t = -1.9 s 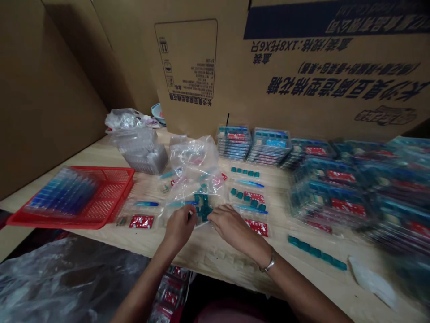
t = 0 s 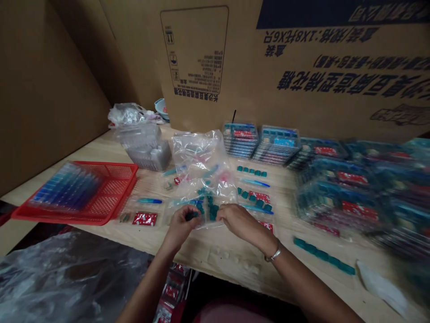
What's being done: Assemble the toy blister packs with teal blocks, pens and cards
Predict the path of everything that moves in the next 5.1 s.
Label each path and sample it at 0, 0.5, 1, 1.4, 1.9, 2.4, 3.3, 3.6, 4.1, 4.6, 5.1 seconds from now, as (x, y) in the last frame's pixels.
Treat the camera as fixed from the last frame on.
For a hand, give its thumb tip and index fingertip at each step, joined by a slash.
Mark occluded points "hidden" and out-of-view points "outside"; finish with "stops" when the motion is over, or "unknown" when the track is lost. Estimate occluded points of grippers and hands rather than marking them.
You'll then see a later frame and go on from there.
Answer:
left hand: (202, 219)/(199, 215) (198, 209)/(198, 205) (202, 214)/(197, 205) (201, 214)/(197, 205) (202, 214)/(200, 207) (196, 208)/(194, 207) (175, 196)/(196, 197) (176, 197)/(192, 200) (190, 208)/(193, 200) (191, 210)/(189, 197) (189, 210)/(188, 198)
right hand: (225, 217)/(218, 224) (211, 209)/(206, 211) (220, 206)/(215, 210) (219, 202)/(209, 203) (216, 205)/(210, 204) (219, 200)/(209, 200) (211, 206)/(208, 207) (210, 206)/(206, 206) (198, 210)/(195, 210) (218, 203)/(213, 210) (209, 204)/(202, 204)

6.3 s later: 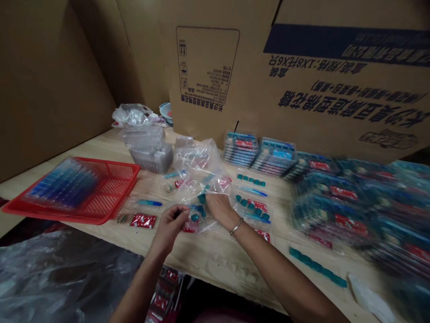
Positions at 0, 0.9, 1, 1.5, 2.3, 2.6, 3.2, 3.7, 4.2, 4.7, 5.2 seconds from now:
handful of teal blocks: hidden (185, 229) (186, 229) (187, 241) (198, 249) (198, 247) (205, 259) outside (276, 306) (220, 272) (218, 272)
teal block: hidden hidden hidden hidden hidden hidden hidden hidden (309, 288) (307, 299) (271, 278)
left hand: (191, 212)/(189, 211) (189, 221)/(191, 223) (191, 222)/(193, 221) (193, 226)/(194, 229) (205, 232)/(208, 233) (206, 232)/(209, 233) (205, 243)/(215, 245) (265, 319)/(268, 305) (291, 300)/(282, 291) (242, 275)/(229, 261) (239, 275)/(229, 265)
right hand: (207, 201)/(207, 204) (205, 200)/(205, 198) (211, 199)/(206, 197) (192, 256)/(184, 257) (214, 204)/(212, 210) (212, 200)/(206, 200) (256, 252)/(247, 254) (274, 317)/(265, 321) (310, 295)/(300, 295) (310, 303)/(303, 299) (269, 282)/(267, 285)

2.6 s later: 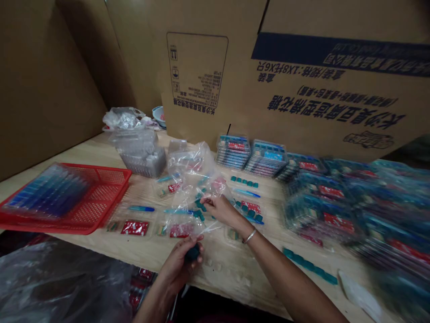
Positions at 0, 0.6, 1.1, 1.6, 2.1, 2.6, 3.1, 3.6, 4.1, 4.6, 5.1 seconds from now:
handful of teal blocks: (192, 253) (198, 266) outside (270, 311) (214, 279) (212, 278) (230, 296) (252, 304) outside (243, 303) (224, 283)
teal block: hidden hidden hidden (269, 266) (264, 278) (237, 262) (244, 266) stops
teal block: hidden hidden hidden hidden hidden hidden hidden hidden hidden (267, 322) (257, 287)
left hand: (200, 237)/(203, 238) (199, 249)/(209, 250) outside/(262, 310) (285, 303)/(276, 294) (236, 280)/(224, 266) (233, 280)/(224, 270) (232, 277)/(237, 275) (257, 310)/(256, 283) outside/(275, 320) outside/(259, 309) (246, 287)/(235, 278)
right hand: (206, 204)/(200, 204) (250, 256)/(241, 258) (268, 322)/outside (304, 296)/(293, 297) (304, 304)/(297, 301) (264, 285)/(261, 289) (266, 289)/(258, 283) (264, 300)/(263, 309) outside outside (262, 290)/(258, 296)

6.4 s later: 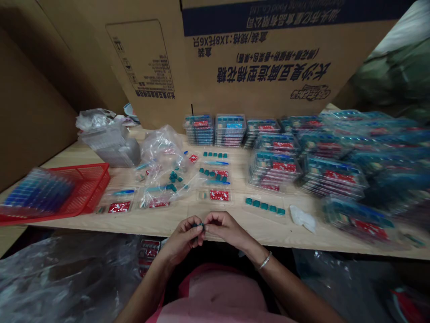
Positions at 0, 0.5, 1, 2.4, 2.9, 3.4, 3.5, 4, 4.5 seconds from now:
handful of teal blocks: (196, 238) (196, 235) (185, 239) (185, 228) hidden hidden hidden (182, 232) (183, 227)
teal block: hidden hidden (194, 225) (192, 216) (194, 224) (194, 226) (196, 228) (217, 215) (207, 222)
left hand: (204, 226)/(200, 229) (203, 219)/(200, 229) (192, 221)/(193, 228) (189, 215)/(188, 209) (194, 224)/(195, 220) (195, 227)/(189, 221) (197, 227)/(191, 223) (190, 219)/(187, 218) (172, 208)/(188, 212)
right hand: (202, 227)/(204, 230) (203, 226)/(203, 225) (200, 227)/(197, 228) (195, 217)/(191, 217) (198, 223)/(195, 224) (199, 227)/(196, 220) (197, 232)/(195, 225) (217, 217)/(214, 215) (206, 224)/(204, 221)

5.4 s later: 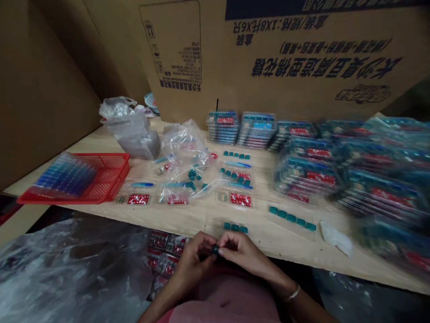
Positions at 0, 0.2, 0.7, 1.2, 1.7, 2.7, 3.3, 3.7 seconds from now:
teal block: hidden hidden hidden hidden (200, 200) (215, 220) stops
left hand: (220, 257)/(217, 248) (215, 253)/(216, 244) (209, 238)/(213, 239) (185, 186)/(190, 190) (196, 196)/(196, 199) (195, 202)/(201, 204) (188, 196)/(195, 194) (189, 195)/(196, 196)
right hand: (219, 251)/(222, 251) (224, 257)/(224, 254) (222, 226)/(220, 228) (222, 228)/(218, 225) (201, 200)/(198, 194) (206, 182)/(201, 185) (208, 173)/(199, 175) (196, 166)/(189, 168)

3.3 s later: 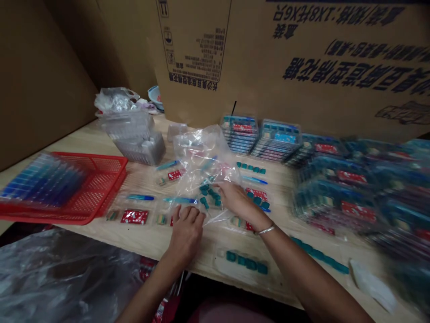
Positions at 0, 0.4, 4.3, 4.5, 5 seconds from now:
clear plastic bag: (202, 172) (200, 170) outside hidden hidden
left hand: (196, 220)/(205, 218) (198, 218)/(206, 219) (350, 295)/outside (356, 297)/outside unknown
right hand: (221, 191)/(211, 192) (206, 179)/(198, 181) outside outside outside

